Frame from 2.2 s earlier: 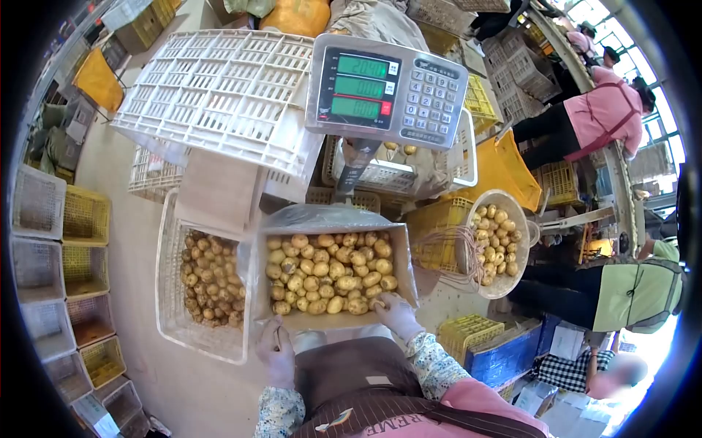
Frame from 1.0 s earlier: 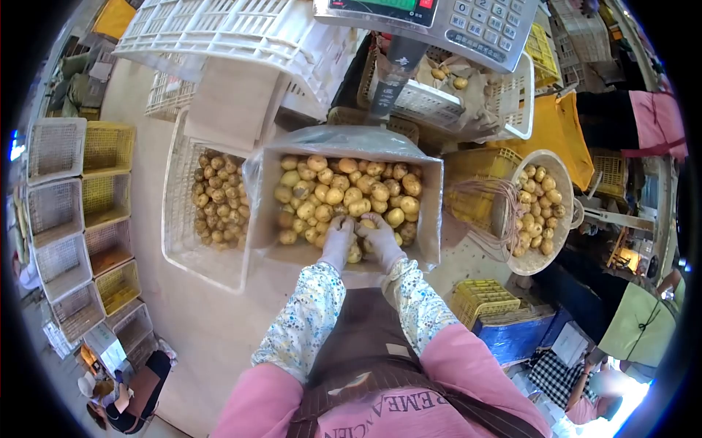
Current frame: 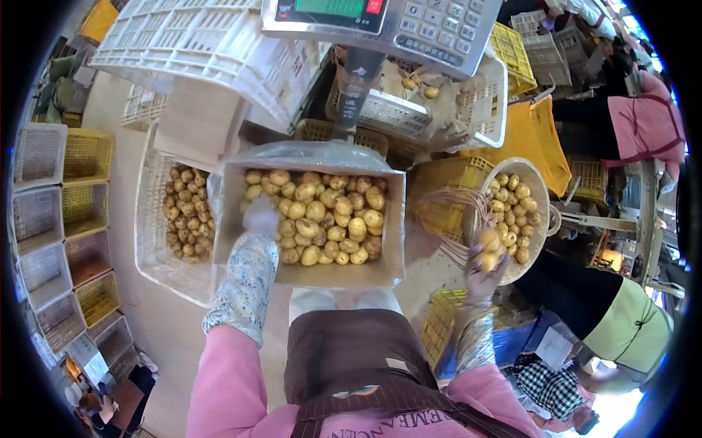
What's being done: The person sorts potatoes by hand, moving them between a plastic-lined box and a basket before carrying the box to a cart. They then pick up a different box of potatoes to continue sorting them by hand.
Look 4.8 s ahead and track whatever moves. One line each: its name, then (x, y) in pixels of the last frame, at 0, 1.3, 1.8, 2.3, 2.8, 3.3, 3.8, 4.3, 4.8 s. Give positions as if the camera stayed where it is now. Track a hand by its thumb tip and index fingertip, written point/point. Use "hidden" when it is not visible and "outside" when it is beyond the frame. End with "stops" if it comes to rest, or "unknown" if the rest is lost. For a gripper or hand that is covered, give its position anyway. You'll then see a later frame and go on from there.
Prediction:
blemished yellow potato: hidden (253, 310) (283, 341) hidden hidden hidden hidden hidden hidden
left hand: (277, 212)/(266, 198) (247, 316)/(251, 292) (277, 349)/(274, 327) (214, 276)/(230, 271) (212, 262)/(218, 267) (220, 249)/(215, 248) (197, 258)/(190, 247) (324, 315)/(325, 287) (324, 301)/(318, 282)
right hand: (510, 255)/(493, 236) (258, 324)/(253, 291) (282, 359)/(271, 331) (321, 295)/(317, 286) (376, 282)/(366, 273) (387, 278)/(393, 274) (425, 309)/(433, 304) (394, 242)/(401, 230) (408, 244)/(413, 244)

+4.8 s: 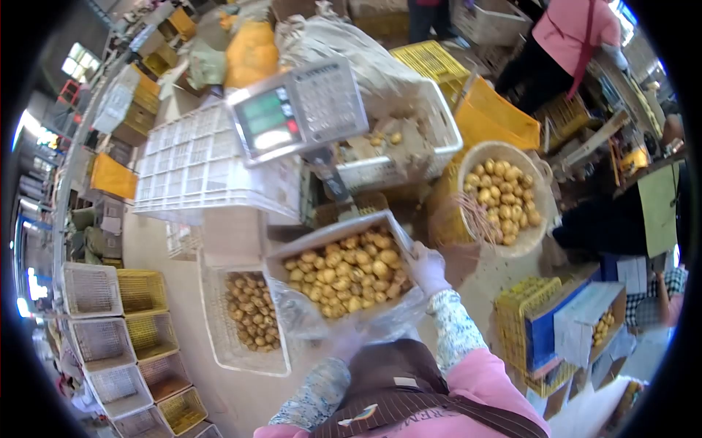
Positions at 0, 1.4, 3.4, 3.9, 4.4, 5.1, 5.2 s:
plastic-lined cardboard box of potatoes: (344, 274) (359, 269) (345, 279) (343, 278) (347, 279) (410, 383) (419, 402)
left hand: (366, 327)/(358, 314) (444, 307)/(441, 296) (303, 292)/(309, 290) (336, 317)/(335, 302) (290, 313)/(280, 309) (401, 360)/(399, 347) (416, 375)/(416, 362)
right hand: (406, 256)/(411, 255) (620, 239)/(611, 237) (374, 299)/(372, 296) (387, 311)/(389, 304) (408, 266)/(408, 266) (408, 423)/(405, 422) outside

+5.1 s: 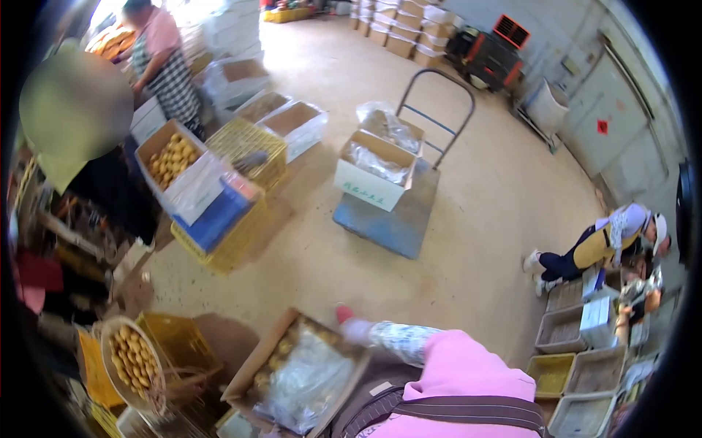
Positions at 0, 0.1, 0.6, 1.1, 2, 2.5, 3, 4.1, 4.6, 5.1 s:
plastic-lined cardboard box of potatoes: (298, 378) (316, 348) (423, 248) (455, 196) (421, 183) stops
carton of potatoes with bunched plastic: (392, 131) (392, 131) (392, 131) (392, 131) (392, 131) (382, 152) (385, 150) (379, 152) stops
left hand: (273, 415)/(268, 417) (279, 392)/(272, 394) (375, 249)/(370, 247) (430, 202)/(428, 203) (422, 212)/(421, 214) (394, 173)/(391, 181) (401, 174)/(397, 179) (386, 221)/(378, 227) (363, 337)/(363, 340) (305, 351)/(308, 355)
right hand: (344, 344)/(349, 339) (373, 325)/(379, 322) (469, 266)/(474, 272) (490, 200)/(495, 202) (429, 159)/(428, 159) (404, 156)/(404, 155) (394, 152)/(394, 153) (411, 179)/(410, 175) (405, 218)/(405, 221) (395, 250)/(397, 255)

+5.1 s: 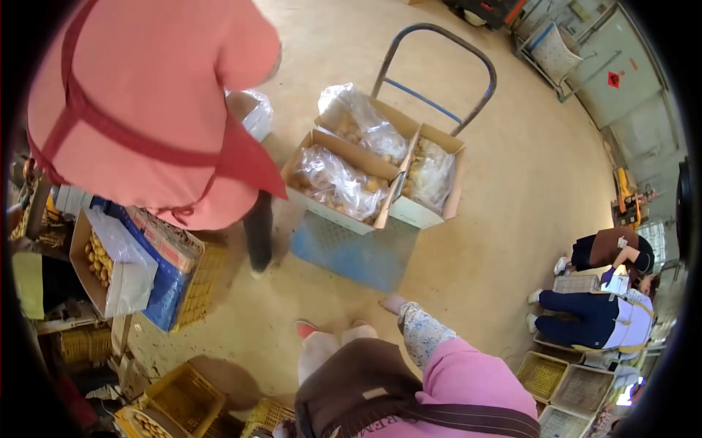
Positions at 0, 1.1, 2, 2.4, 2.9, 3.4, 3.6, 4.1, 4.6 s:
open cardboard box of potatoes with liner: (110, 263) (110, 263) (110, 263) (109, 261) (131, 277) (132, 283) (126, 280) stops
white carton of plastic-covered potatoes: (340, 184) (346, 175) (279, 184) (279, 184) (279, 184) (279, 184) (279, 184) (279, 184) hidden
small yellow potato: hidden hidden hidden hidden hidden hidden (129, 279) (107, 334) (111, 334)
left hand: (285, 419)/(290, 419) (307, 198)/(300, 197) (162, 357)/(166, 360) (103, 299)/(104, 305) (147, 297)/(151, 297) (130, 302)/(138, 298) (119, 312)/(127, 306) (102, 338)/(108, 333) (110, 340)/(112, 332)
right hand: (379, 302)/(383, 302) (390, 213)/(398, 225) (225, 243)/(235, 242) (114, 291)/(126, 301) (129, 252)/(135, 255) (134, 274)/(132, 263) (130, 285)/(130, 274) (106, 330)/(107, 329) (131, 309)/(131, 309)

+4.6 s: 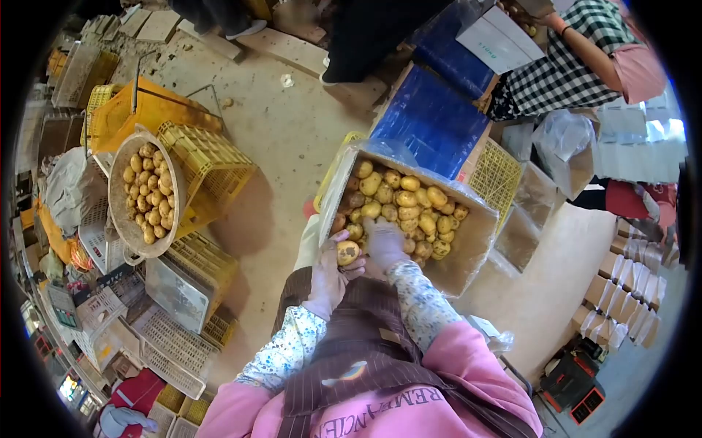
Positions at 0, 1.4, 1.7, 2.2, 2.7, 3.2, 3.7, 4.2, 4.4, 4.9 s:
small yellow potato: (348, 253) (288, 245) (323, 239) hidden hidden hidden hidden hidden hidden hidden
dark-spotted potato: hidden hidden (378, 244) (330, 249) (269, 252) (239, 236) (233, 232) (235, 232) (223, 230) (225, 224)
left hand: (331, 241)/(345, 237) (271, 255)/(275, 229) (314, 239)/(318, 222) (312, 238)/(329, 234) (233, 251)/(273, 240) (206, 237)/(243, 220) (202, 237)/(230, 214) (200, 234)/(234, 217) (190, 233)/(227, 216) (200, 214)/(231, 207)
right hand: (371, 231)/(368, 220) (296, 248)/(299, 249) (376, 225)/(370, 220) (336, 267)/(326, 242) (279, 247)/(275, 237) (251, 236)/(248, 228) (244, 237)/(239, 220) (242, 234)/(243, 222) (235, 240)/(230, 228) (255, 204)/(256, 190)

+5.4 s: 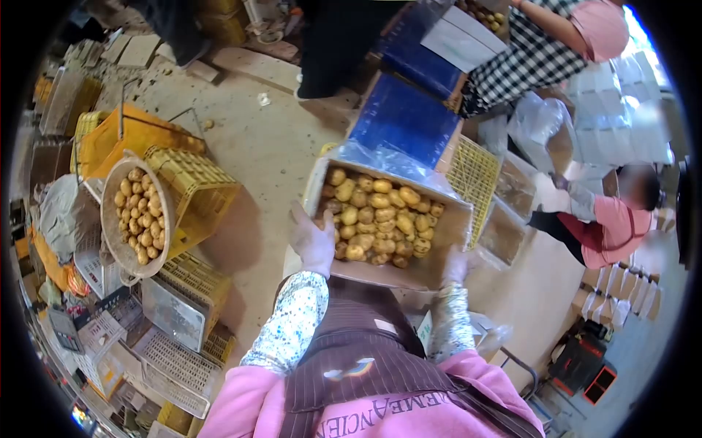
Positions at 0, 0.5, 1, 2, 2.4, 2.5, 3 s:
open cardboard box of potatoes with liner: (386, 224) (378, 228) (384, 242) (363, 249) (370, 239) (370, 243) (272, 326)
left hand: (324, 214)/(296, 204) (328, 207)/(314, 215) (327, 233)/(316, 228) (305, 230)/(295, 236) (308, 237)/(297, 238) (304, 250)/(293, 252) (221, 370)/(220, 366)
right hand: (450, 243)/(467, 247) (447, 257)/(454, 258) (447, 264)/(459, 265) (432, 269)/(431, 269) (433, 267)/(435, 263) (431, 270)/(435, 265) (312, 311)/(316, 307)

